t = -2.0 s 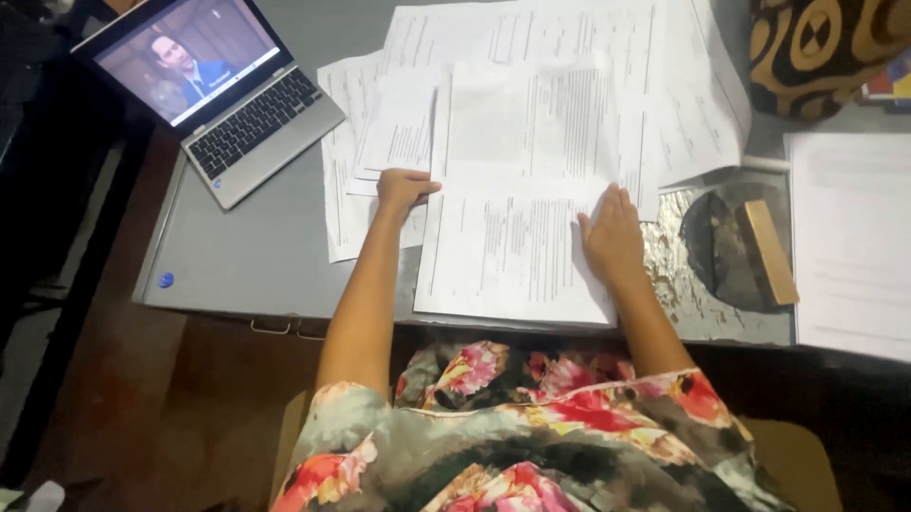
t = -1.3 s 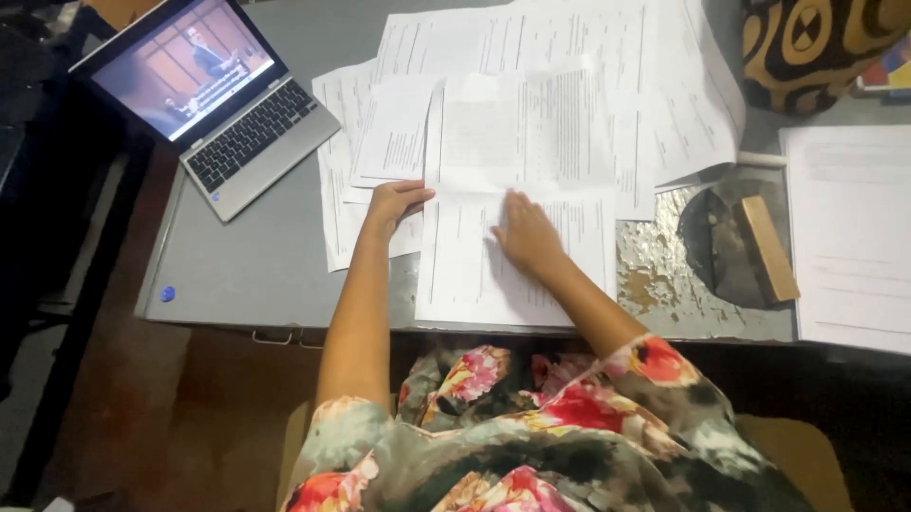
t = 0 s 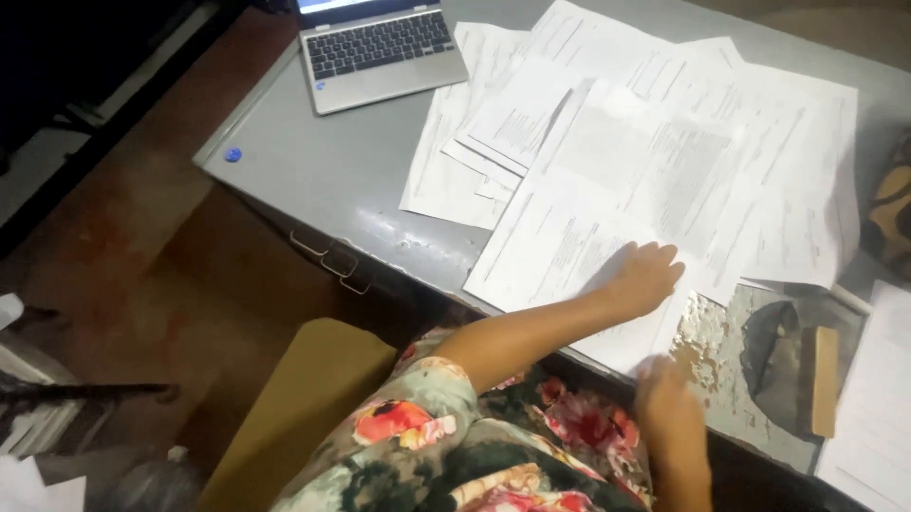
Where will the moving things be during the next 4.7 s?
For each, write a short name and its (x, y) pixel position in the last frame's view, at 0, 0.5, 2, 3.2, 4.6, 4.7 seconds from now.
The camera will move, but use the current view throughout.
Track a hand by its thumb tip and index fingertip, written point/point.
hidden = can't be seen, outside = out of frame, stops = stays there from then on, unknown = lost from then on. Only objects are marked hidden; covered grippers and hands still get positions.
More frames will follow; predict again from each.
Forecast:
printed white paper sheet: (615, 220) (609, 218) (610, 216) (597, 224) (606, 221) (605, 223)
left hand: (669, 286)/(671, 273) (659, 282)/(677, 258) stops
right hand: (649, 365)/(639, 378) (664, 311)/(677, 285) (634, 382)/(646, 362) (706, 160)/(721, 161) (631, 414)/(639, 392) (638, 415)/(640, 392)

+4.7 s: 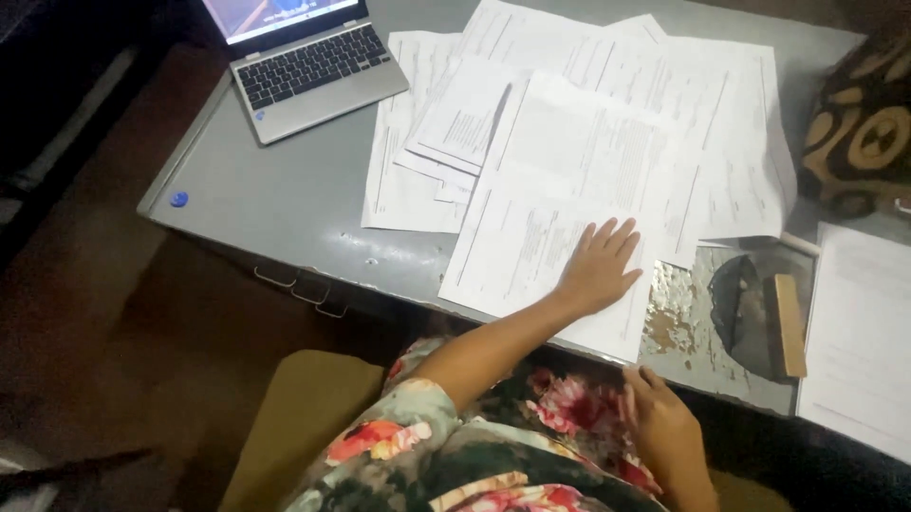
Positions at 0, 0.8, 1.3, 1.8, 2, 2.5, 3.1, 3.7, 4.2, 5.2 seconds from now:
printed white paper sheet: (564, 210) (561, 231) (542, 275) (551, 276) (523, 272) (509, 281) (510, 281) (498, 254) (478, 227) (476, 223)
left hand: (641, 273)/(636, 232) (565, 349)/(552, 375) (432, 328)/(430, 330) (454, 286)/(454, 283) (455, 269)/(458, 265) (449, 266)/(438, 253) (455, 268)/(439, 250) (448, 236)/(432, 214) (436, 204)/(417, 185) (536, 263)/(535, 228)
right hand: (627, 392)/(625, 370) (579, 374)/(577, 377) (535, 368)/(530, 380) (607, 346)/(617, 319) (546, 352)/(528, 321) (504, 373)/(486, 342) (567, 301)/(555, 272) (554, 286)/(547, 254) (542, 251)/(537, 221) (620, 353)/(608, 327)

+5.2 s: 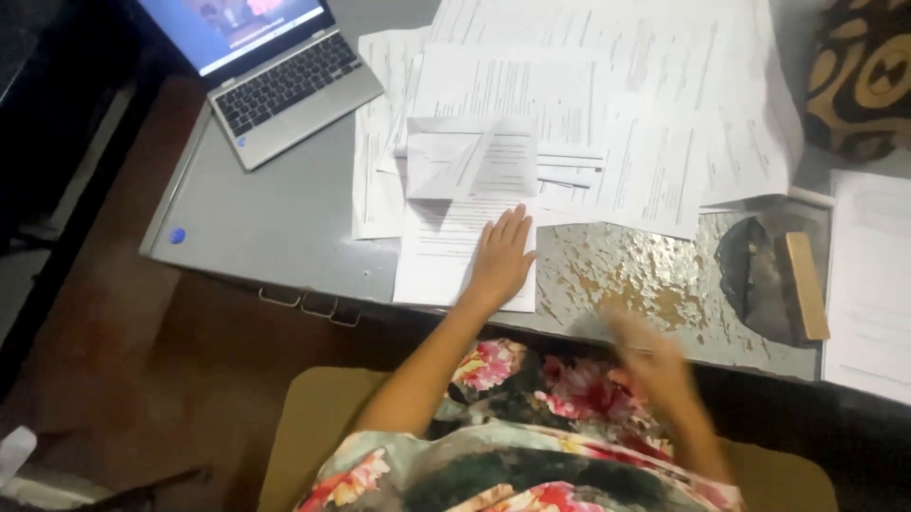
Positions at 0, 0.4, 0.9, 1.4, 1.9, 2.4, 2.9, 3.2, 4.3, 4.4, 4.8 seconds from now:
printed white paper sheet: (468, 220) (473, 246) (543, 257) (543, 260) (544, 264) (544, 262) (544, 260) (534, 256) (518, 248) (521, 246) (509, 257)
wooden block: (806, 286) (792, 270) (612, 304) (606, 297) (563, 257) (533, 219) (560, 218) (638, 212) (623, 220) (639, 207) (683, 231)
left hand: (534, 253)/(528, 217) (550, 328)/(541, 269) (558, 326)/(570, 313) (560, 322)/(564, 288) (517, 272)/(494, 235) (516, 272)/(494, 234) (515, 271)/(492, 233) (510, 264)/(489, 225) (484, 320)/(483, 343) (481, 319)/(481, 337) (450, 319)/(454, 336)
right hand: (627, 336)/(612, 310) (787, 285)/(791, 256) (630, 320)/(601, 306) (615, 301)/(608, 297) (564, 258)/(548, 253) (541, 217)/(527, 210) (565, 222)/(549, 211) (645, 206)/(662, 228) (615, 226)/(606, 215) (640, 216)/(635, 207) (680, 258)/(678, 225)

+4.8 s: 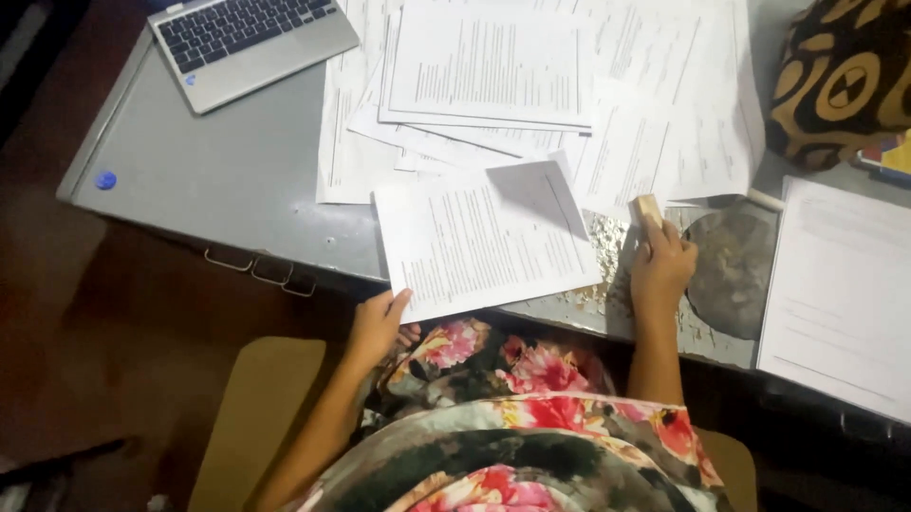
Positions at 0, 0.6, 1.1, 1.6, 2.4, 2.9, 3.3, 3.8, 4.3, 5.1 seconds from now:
printed white paper sheet: (484, 238) (480, 244) (474, 248) (473, 248) (473, 240) (478, 240) (469, 255) (478, 254) (479, 253) (533, 224)
wooden block: (652, 225) (659, 252) (643, 271) (600, 300) (588, 256) (592, 196) (540, 244) (521, 197) (527, 228) (555, 293)
left hand: (419, 297)/(420, 314) (402, 294)/(400, 314) (552, 277)/(550, 244) (560, 286)/(559, 250) (557, 255)/(561, 208) (554, 257)/(564, 221) (536, 282)/(542, 277) (532, 291)/(534, 279) (352, 284)/(325, 282) (464, 258)/(469, 253)
right hand: (646, 252)/(649, 219) (591, 236)/(602, 233) (631, 289)/(639, 263) (597, 327)/(592, 298) (585, 280)/(579, 252) (588, 217)/(581, 192) (555, 255)/(541, 243) (530, 208)/(518, 201) (541, 241)/(526, 229) (567, 308)/(558, 297)

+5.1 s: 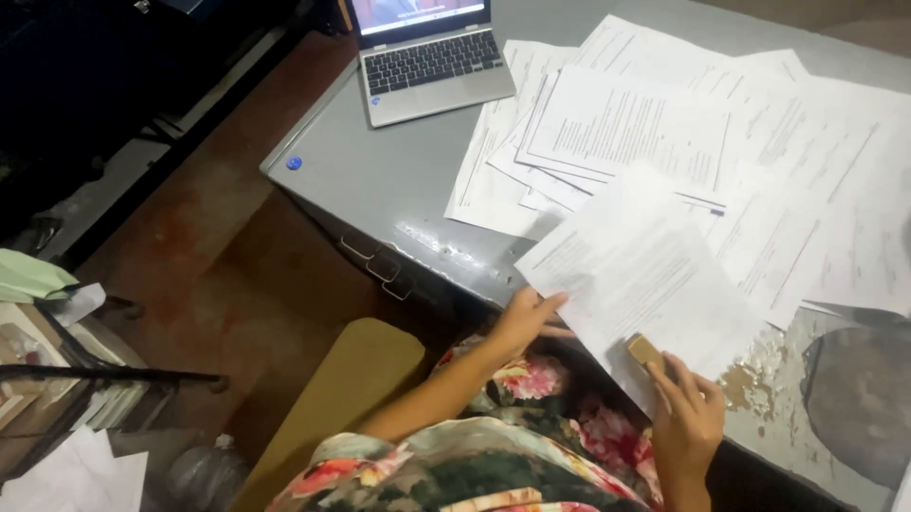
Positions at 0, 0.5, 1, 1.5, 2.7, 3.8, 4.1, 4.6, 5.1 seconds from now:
printed white paper sheet: (641, 287) (637, 303) (628, 300) (618, 285) (629, 311) (617, 312) (647, 306) (653, 303) (661, 301)
wooden block: (651, 360) (630, 334) (532, 275) (598, 212) (537, 244) (545, 280) (653, 308) (690, 298) hidden
left hand: (565, 300)/(569, 297) (536, 334)/(543, 314) (529, 341)/(524, 313) (536, 328)/(521, 283) (526, 336)/(512, 286) (515, 328)/(522, 285) (557, 352)/(564, 340) (567, 352)/(576, 356) (560, 354)/(557, 361)
right hand: (660, 379)/(653, 365) (639, 351)/(631, 336) (532, 291)/(534, 282) (597, 224)/(600, 220) (543, 253)/(541, 255) (554, 293)/(548, 286) (638, 333)/(649, 296) (671, 308)/(701, 285) (575, 310)/(606, 276)

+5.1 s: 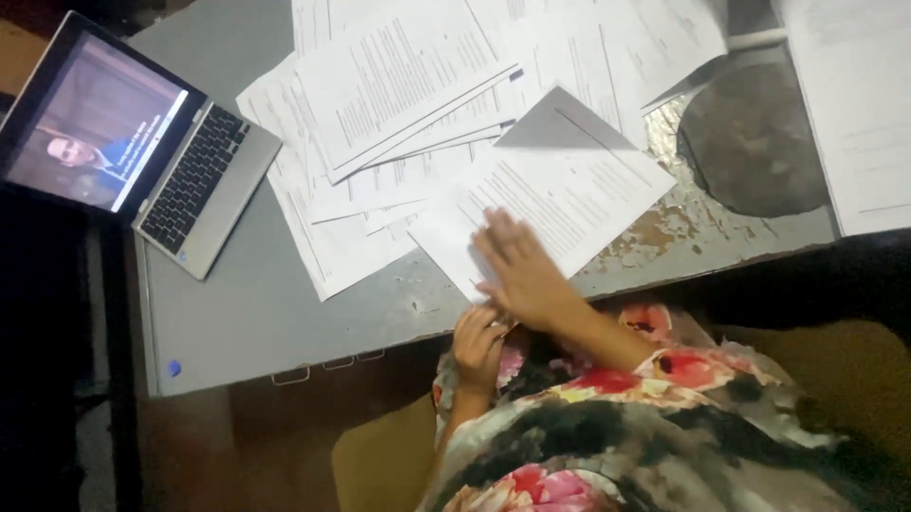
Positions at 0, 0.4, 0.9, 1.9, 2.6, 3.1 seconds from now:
printed white paper sheet: (541, 203) (540, 205) (512, 216) (510, 217) (515, 224) (509, 253)
left hand: (502, 324)/(505, 331) (509, 324)/(511, 323) (469, 330)/(459, 317) (455, 330)/(441, 324) (466, 334)/(460, 317) (423, 344)/(426, 345)
right hand: (477, 285)/(475, 233) (558, 172)/(597, 105) (466, 289)/(470, 229) (471, 225)/(493, 160) (541, 144)/(572, 89) (661, 194)/(647, 232)

